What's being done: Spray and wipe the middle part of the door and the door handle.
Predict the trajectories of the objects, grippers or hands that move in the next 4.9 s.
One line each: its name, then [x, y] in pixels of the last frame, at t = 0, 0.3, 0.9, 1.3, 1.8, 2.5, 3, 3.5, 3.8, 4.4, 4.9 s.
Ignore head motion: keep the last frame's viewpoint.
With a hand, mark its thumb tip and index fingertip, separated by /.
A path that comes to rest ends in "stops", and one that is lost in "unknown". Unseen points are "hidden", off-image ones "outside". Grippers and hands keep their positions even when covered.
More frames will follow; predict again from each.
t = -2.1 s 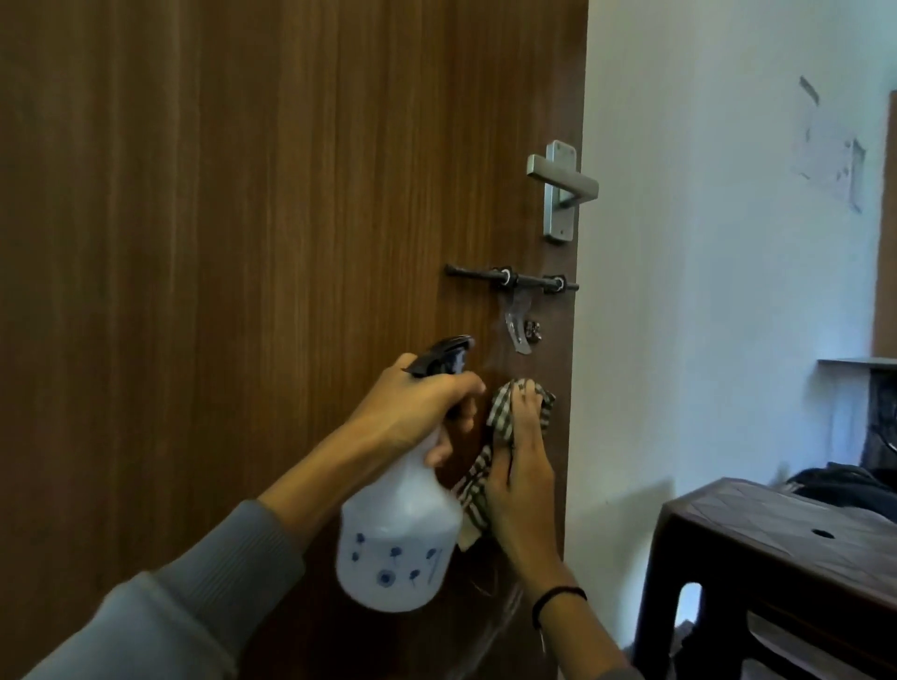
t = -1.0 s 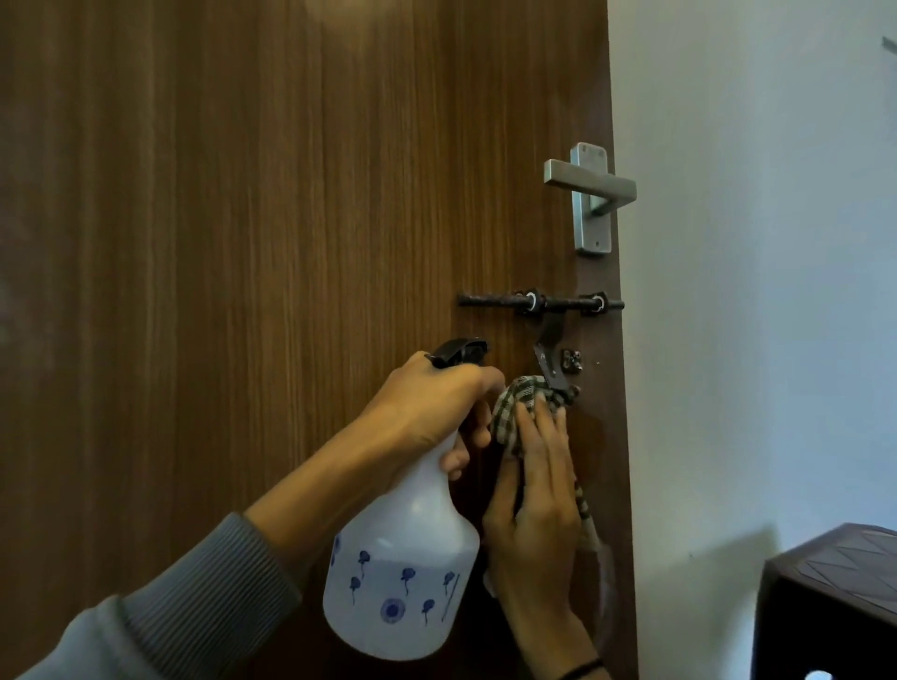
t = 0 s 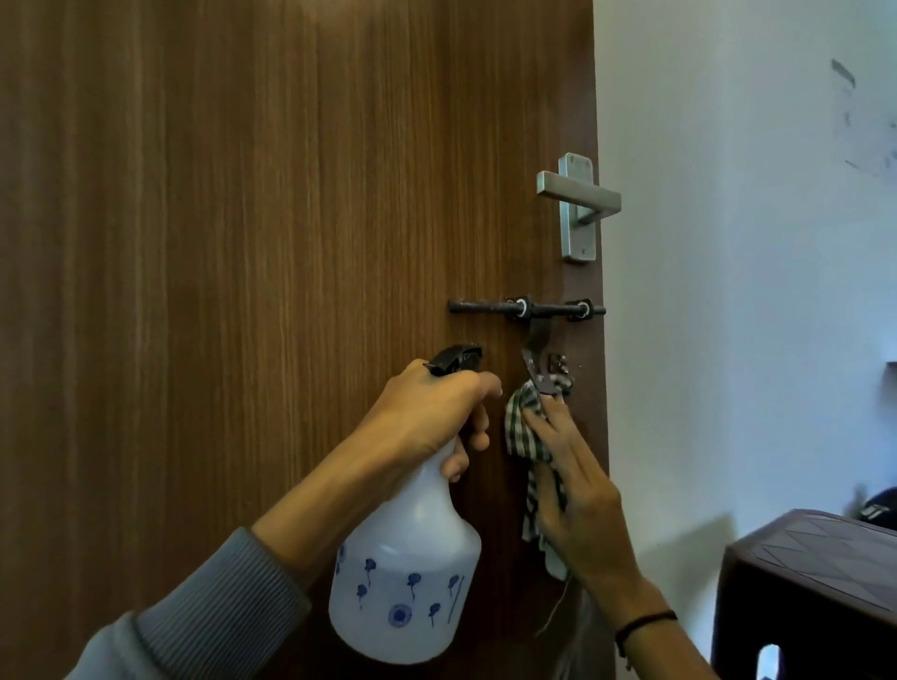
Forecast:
white spray bottle with black trigger: [413, 529] [409, 529] [480, 495] [450, 495] [447, 497] stops
checkered cloth: [530, 435] [559, 455] [633, 405] [580, 370] [550, 372] [566, 395] [572, 375] [563, 394] [570, 386] [617, 397] [591, 404]
left hand: [499, 387]/[488, 425] [503, 393]/[490, 434] [566, 372]/[557, 401] [529, 371]/[526, 395] [522, 369]/[515, 398] [516, 368]/[510, 401] stops
right hand: [536, 463]/[535, 408] [559, 476]/[573, 424] [644, 392]/[668, 353] [590, 361]/[610, 319] [549, 375]/[548, 342] [583, 383]/[606, 359] [579, 352]/[601, 314] [563, 386]/[587, 340] [583, 383]/[594, 329] [630, 380]/[641, 342] [598, 389]/[609, 360]

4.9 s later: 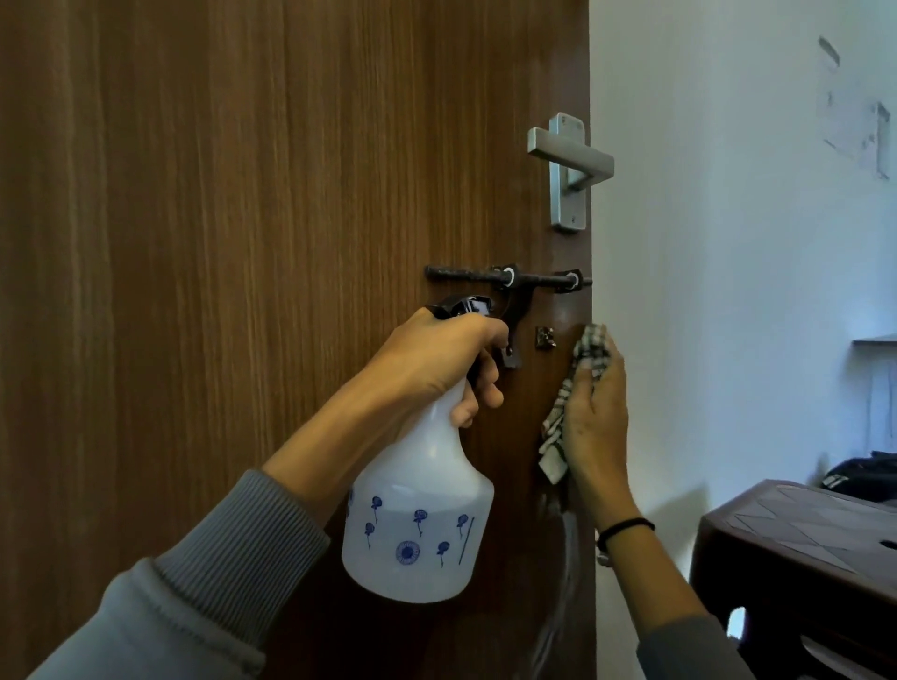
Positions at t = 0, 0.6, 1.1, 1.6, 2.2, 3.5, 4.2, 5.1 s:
white spray bottle with black trigger: [425, 472] [421, 469] [371, 534] [329, 589] outside hidden hidden hidden
checkered cloth: [577, 379] [527, 402] [567, 473] [469, 463] [299, 468] outside outside hidden
left hand: [503, 338]/[493, 376] [507, 338]/[498, 376] [478, 387]/[462, 434] [441, 420]/[426, 474] [167, 478]/[115, 577] unknown
right hand: [585, 363]/[597, 334] [463, 427]/[530, 383] [585, 440]/[595, 423] [456, 469]/[515, 410] [281, 522]/[279, 440] outside unknown

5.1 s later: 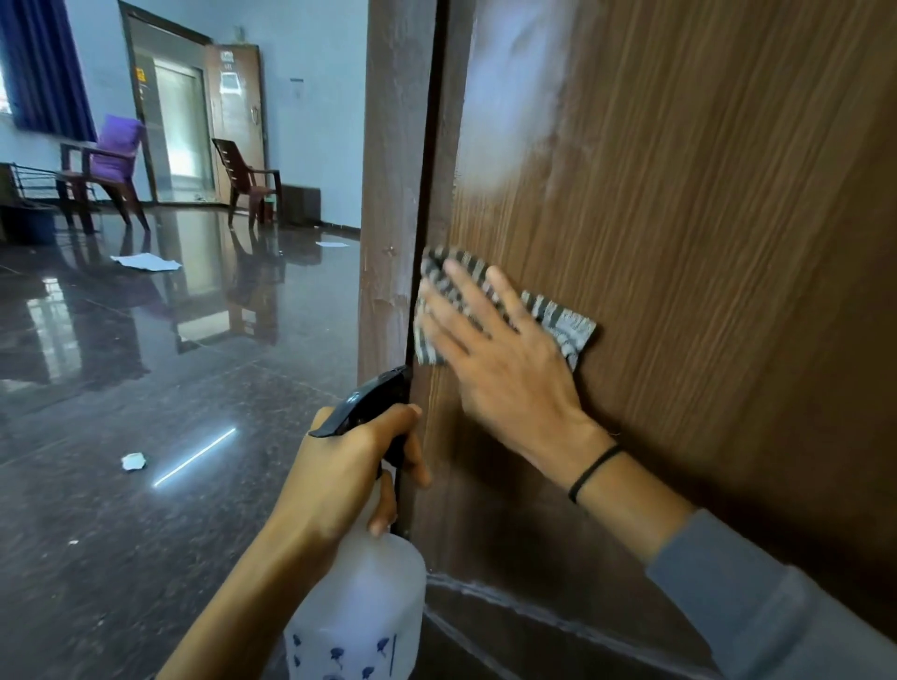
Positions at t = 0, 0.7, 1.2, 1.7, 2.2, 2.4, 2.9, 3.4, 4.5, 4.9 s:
white spray bottle with black trigger: [359, 561] [354, 577] [426, 577] [476, 589] [598, 667] outside [616, 639] [668, 598] [710, 572] [701, 633]
checkered cloth: [488, 304] [509, 399] [579, 433] [569, 446] [859, 547] outside [732, 517] [822, 381] [859, 487] [731, 528]
left hand: [411, 403]/[410, 460] [406, 417]/[405, 475] [478, 419]/[478, 473] [527, 434]/[533, 469] [666, 513]/[665, 566] [725, 546]/[710, 590] [694, 500]/[684, 537] [730, 457]/[717, 514] [774, 415]/[768, 478] [757, 467]/[765, 522]
right hand: [461, 348]/[426, 296] [499, 444]/[455, 385] [584, 476]/[535, 417] [518, 484]/[486, 437] [852, 594]/[817, 511] [893, 597]/outside [657, 546]/[637, 491] [745, 417]/[776, 337] [841, 532]/[823, 445] [674, 555]/[645, 490]

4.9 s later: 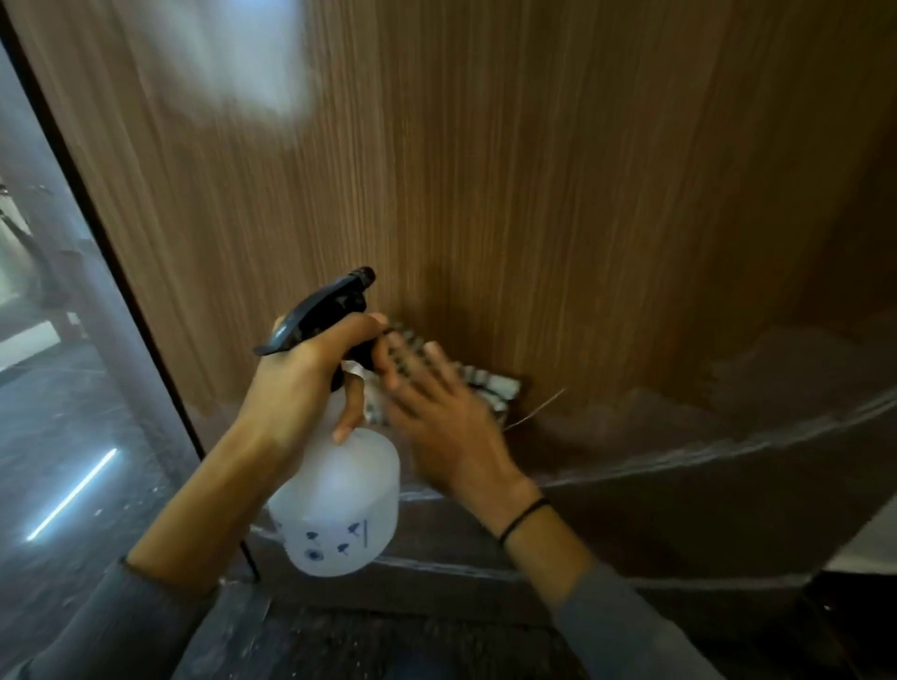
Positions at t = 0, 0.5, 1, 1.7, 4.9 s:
white spray bottle with black trigger: [336, 456] [428, 483] [580, 495] [563, 412] [703, 388]
checkered cloth: [442, 376] [660, 359] [780, 430] [724, 317] outside
left hand: [376, 316]/[384, 357] [482, 365]/[480, 410] [659, 405]/[644, 449] [661, 307]/[641, 353] [835, 274]/[800, 318]
right hand: [405, 411]/[366, 366] [655, 394]/[686, 327] [776, 424]/[876, 387] [705, 333]/[767, 276] outside

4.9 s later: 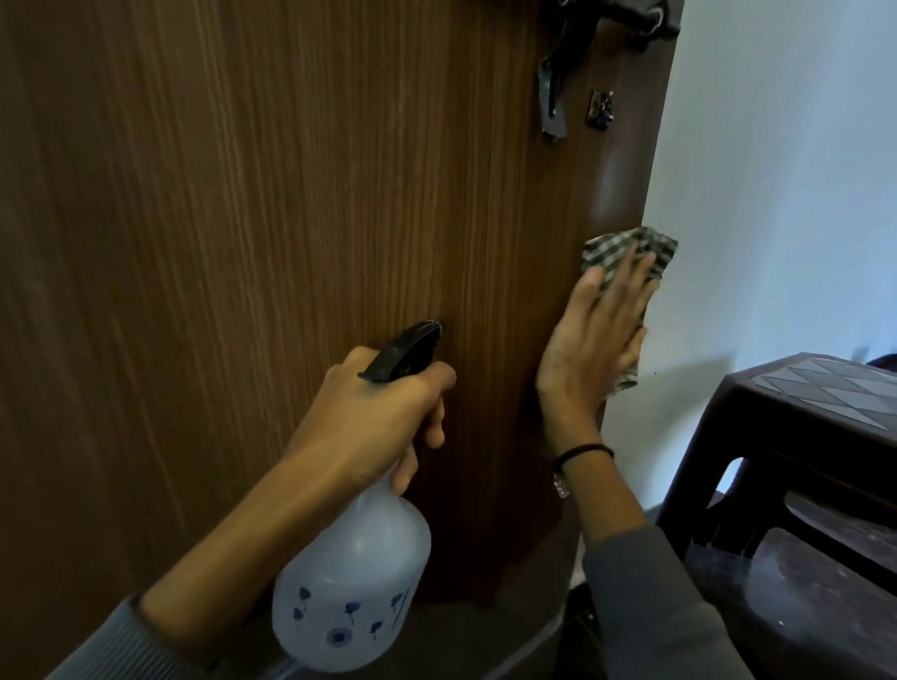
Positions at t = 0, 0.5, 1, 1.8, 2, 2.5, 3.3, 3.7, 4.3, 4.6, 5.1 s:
white spray bottle with black trigger: [362, 530] [363, 525] [365, 531] [367, 528] [367, 526] [364, 528] [330, 478] [326, 472] [326, 483] [322, 482] [328, 478]
checkered cloth: [626, 266] [604, 415] [560, 331] [535, 352] [536, 346] [574, 322] [501, 244] [608, 244] [586, 420] [449, 434] [583, 468]
left hand: [450, 370]/[438, 418] [452, 372]/[439, 419] [459, 354]/[445, 421] [459, 363]/[442, 424] [458, 358]/[443, 421] [459, 359]/[439, 425] [419, 302]/[413, 364] [421, 302]/[413, 375] [421, 313]/[408, 378] stops
right hand: [604, 280]/[646, 252] [598, 430]/[613, 413] [635, 299]/[604, 285] [574, 330]/[562, 326] [568, 337]/[564, 322] [533, 342]/[574, 288] [469, 270]/[503, 203] [594, 245]/[647, 228] [570, 419]/[612, 406] [405, 482]/[442, 422] [583, 462]/[610, 465]

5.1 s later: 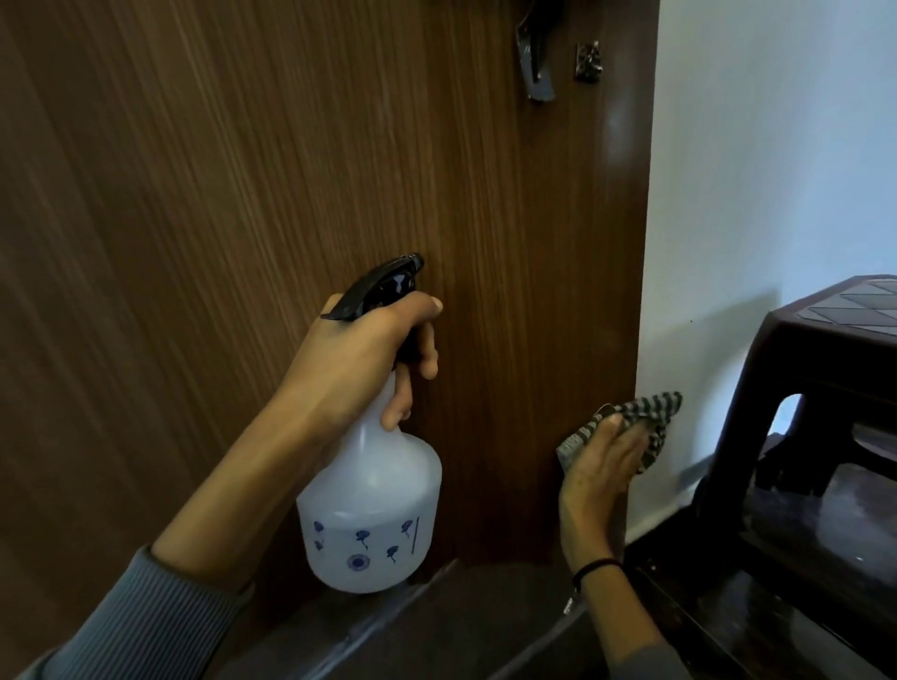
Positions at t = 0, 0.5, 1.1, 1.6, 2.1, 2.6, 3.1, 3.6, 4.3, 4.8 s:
white spray bottle with black trigger: [373, 456] [356, 483] outside outside outside outside outside outside outside outside
checkered cloth: [621, 423] [570, 410] [441, 411] [184, 505] outside outside outside outside outside outside
left hand: [436, 301]/[433, 360] [426, 329]/[416, 389] [210, 579]/[231, 650] outside outside outside outside outside outside outside
right hand: [619, 418]/[650, 418] [534, 418]/[606, 375] [385, 450]/[426, 381] [142, 567]/[141, 492] outside outside outside outside outside outside

